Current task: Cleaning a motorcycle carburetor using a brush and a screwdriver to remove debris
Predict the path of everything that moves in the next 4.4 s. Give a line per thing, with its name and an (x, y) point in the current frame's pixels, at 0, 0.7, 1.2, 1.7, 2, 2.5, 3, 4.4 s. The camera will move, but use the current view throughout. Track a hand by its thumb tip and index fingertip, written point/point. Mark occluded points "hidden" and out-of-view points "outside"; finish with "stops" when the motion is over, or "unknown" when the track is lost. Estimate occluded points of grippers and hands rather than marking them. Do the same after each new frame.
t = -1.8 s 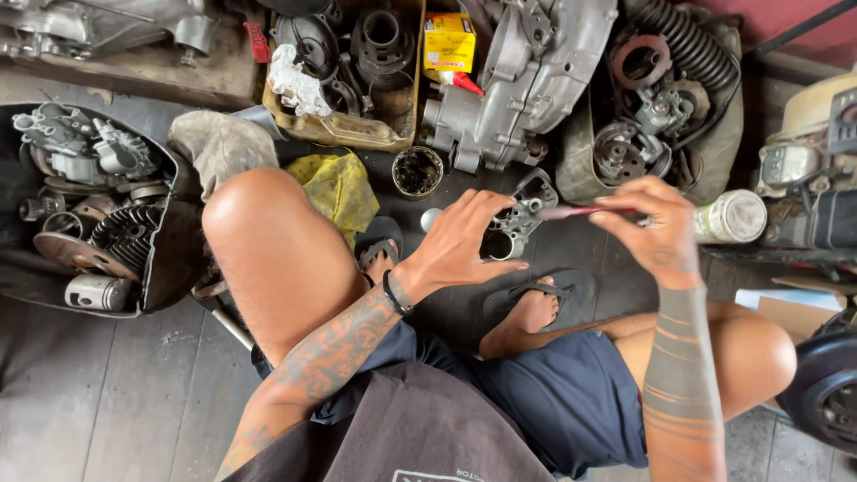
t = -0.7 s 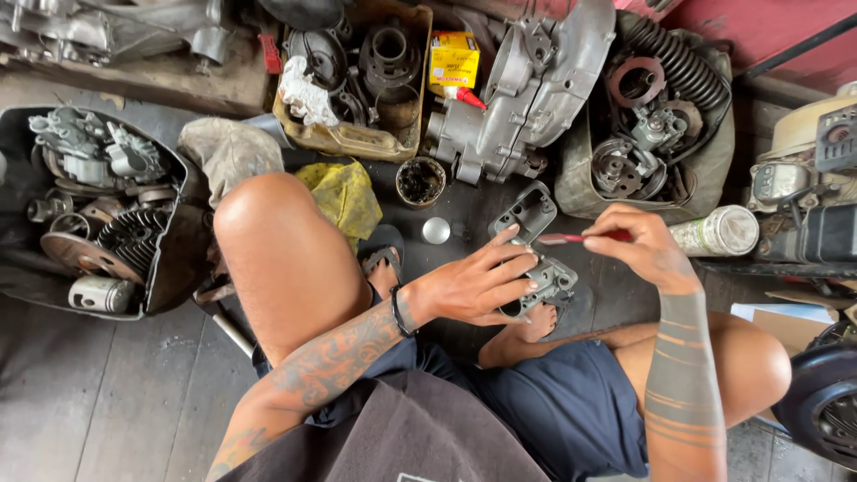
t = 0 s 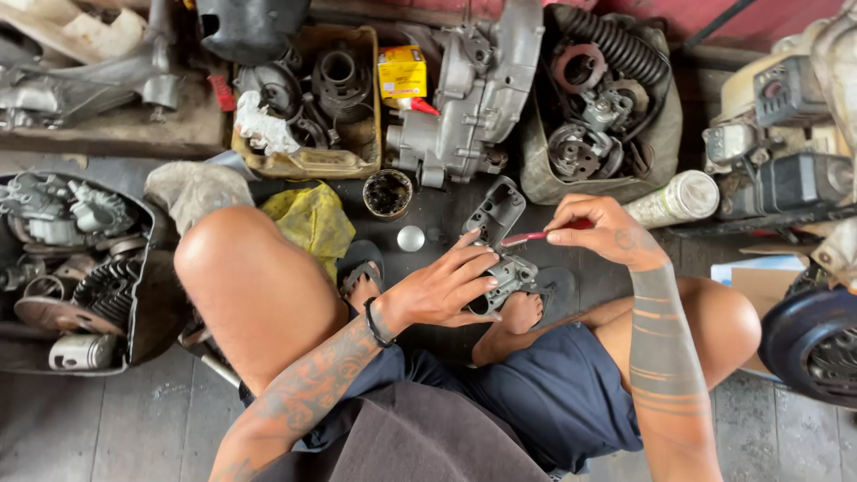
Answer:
grey metal carburetor body: (505, 280) (509, 291) (515, 290) (490, 241) (470, 244) (445, 221) (432, 215) (447, 231)
red toothbrush: (544, 234) (519, 212) (486, 217) (558, 194) (528, 194) (492, 238) (492, 231) (508, 216)
left hand: (501, 315)/(497, 278) (500, 332)/(500, 314) (510, 327)/(503, 297) (452, 242)/(484, 228) (439, 214)/(475, 217) (414, 199)/(444, 192) (405, 197)/(426, 194) (418, 195)/(455, 200)
right hand: (549, 243)/(548, 241) (514, 238)/(504, 250) (505, 240)/(481, 250) (535, 216)/(515, 189) (513, 219)/(504, 181) (504, 242)/(497, 230) (504, 234)/(499, 225) (523, 210)/(516, 203)

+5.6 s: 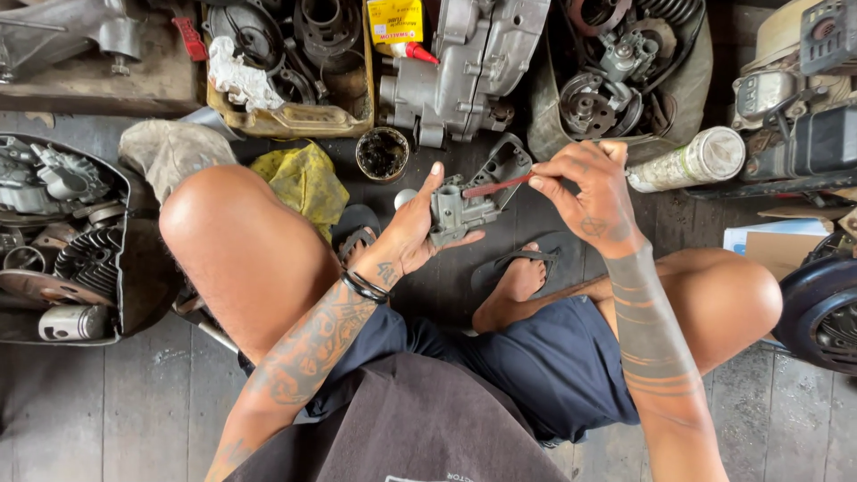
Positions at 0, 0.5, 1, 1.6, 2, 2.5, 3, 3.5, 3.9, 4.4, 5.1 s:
grey metal carburetor body: (459, 210) (456, 203) (459, 203) (452, 194) (443, 187) (451, 193) (452, 202) (460, 214) (461, 195) (457, 200) (455, 191)
red toothbrush: (512, 182) (509, 179) (508, 183) (507, 174) (513, 186) (512, 174) (506, 179) (509, 191) (491, 196) (513, 188) (501, 213)
left hand: (434, 162)/(470, 192) (428, 155)/(457, 179) (433, 150)/(470, 180) (421, 141)/(453, 169) (417, 143)/(448, 164) (423, 147)/(457, 172) (428, 151)/(455, 177) (439, 158)/(473, 189) (437, 166)/(460, 178) (450, 178)/(455, 171) (454, 190)/(448, 159)
right hand: (529, 183)/(530, 178) (524, 178)/(527, 175) (518, 183)/(520, 179) (523, 173)/(527, 168) (529, 179)/(533, 174) (527, 173)/(532, 168) (525, 176)/(525, 173) (524, 184)/(529, 177) (512, 188)/(519, 186) (525, 189)/(527, 186) (517, 207)/(518, 204)

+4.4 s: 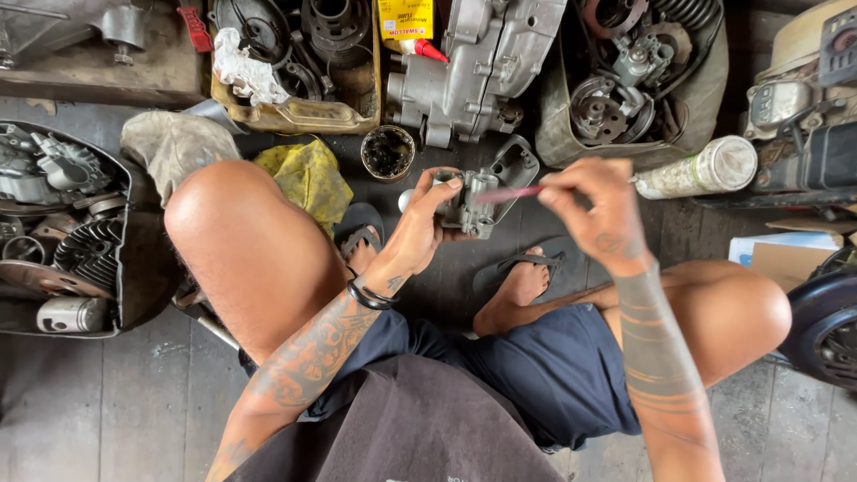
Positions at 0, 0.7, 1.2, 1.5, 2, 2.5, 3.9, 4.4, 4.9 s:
grey metal carburetor body: (465, 201) (464, 192) (465, 192) (443, 168) (436, 172) (436, 164) (424, 150) stops
red toothbrush: (524, 191) (511, 216) (508, 220) (590, 170) (490, 196) (485, 206) (474, 220) stops
left hand: (459, 179)/(463, 171) (463, 192)/(458, 159) (474, 197)/(460, 166) (438, 177)/(422, 147) (429, 165)/(406, 162) (423, 156)/(405, 166) (405, 148)/(390, 156) stops
right hand: (536, 193)/(539, 190) (527, 211)/(529, 208) (525, 205)/(526, 204) (598, 179)/(603, 166) (502, 223)/(494, 209) (488, 230)/(487, 221) (475, 230)/(472, 222) stops

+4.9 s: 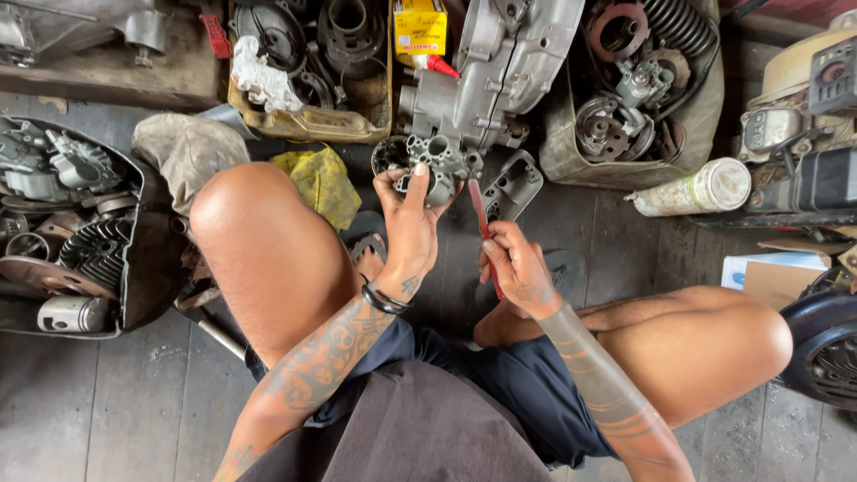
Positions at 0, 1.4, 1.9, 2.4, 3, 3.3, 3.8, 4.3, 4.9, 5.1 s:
grey metal carburetor body: (437, 165) (441, 161) (436, 157) (440, 160) (449, 161) (431, 166) (470, 188) (468, 224) (469, 229) (464, 231)
red toothbrush: (485, 233) (489, 239) (495, 235) (491, 233) (485, 235) (483, 236) (548, 197) (508, 238) (487, 241) (524, 217)
left hand: (420, 165)/(404, 170) (424, 162)/(404, 167) (424, 171)/(399, 173) (431, 174)/(407, 175) (436, 170)/(410, 170) (416, 165)/(397, 165) (432, 168)/(446, 175) (441, 191)/(462, 197) (434, 181)/(458, 195) (432, 178)/(461, 199)
right hand: (487, 240)/(482, 234) (488, 253)/(485, 244) (494, 253)/(492, 243) (492, 248)/(488, 239) (487, 248)/(481, 241) (493, 246)/(489, 233) (555, 214)/(557, 207) (534, 228)/(537, 231) (506, 235)/(509, 236) (526, 225)/(530, 226)

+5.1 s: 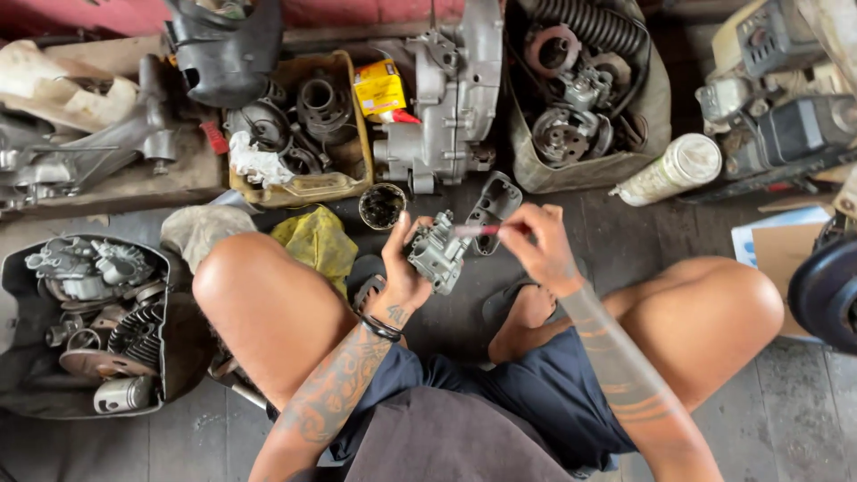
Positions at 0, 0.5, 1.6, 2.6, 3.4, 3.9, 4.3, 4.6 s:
red toothbrush: (491, 229) (486, 231) (462, 257) (478, 234) (468, 252) (489, 225) (467, 257) (466, 257)
right hand: (494, 236)/(500, 236) (491, 237)/(498, 234) (475, 246)/(483, 241) (482, 236)/(492, 231) (482, 244)/(492, 239) (490, 233)/(500, 228) (478, 248)/(491, 239) (477, 247)/(490, 239)

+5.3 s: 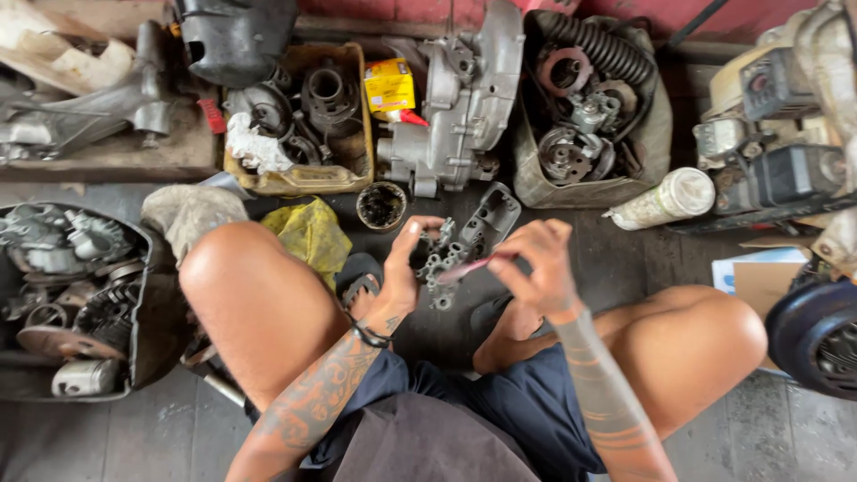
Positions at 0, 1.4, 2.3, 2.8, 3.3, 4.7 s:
red toothbrush: (478, 265) (489, 248) (489, 263) (498, 243) stops
right hand: (488, 258)/(497, 251) (497, 253)/(506, 244) (499, 256)/(508, 249) (503, 248)/(513, 241) stops

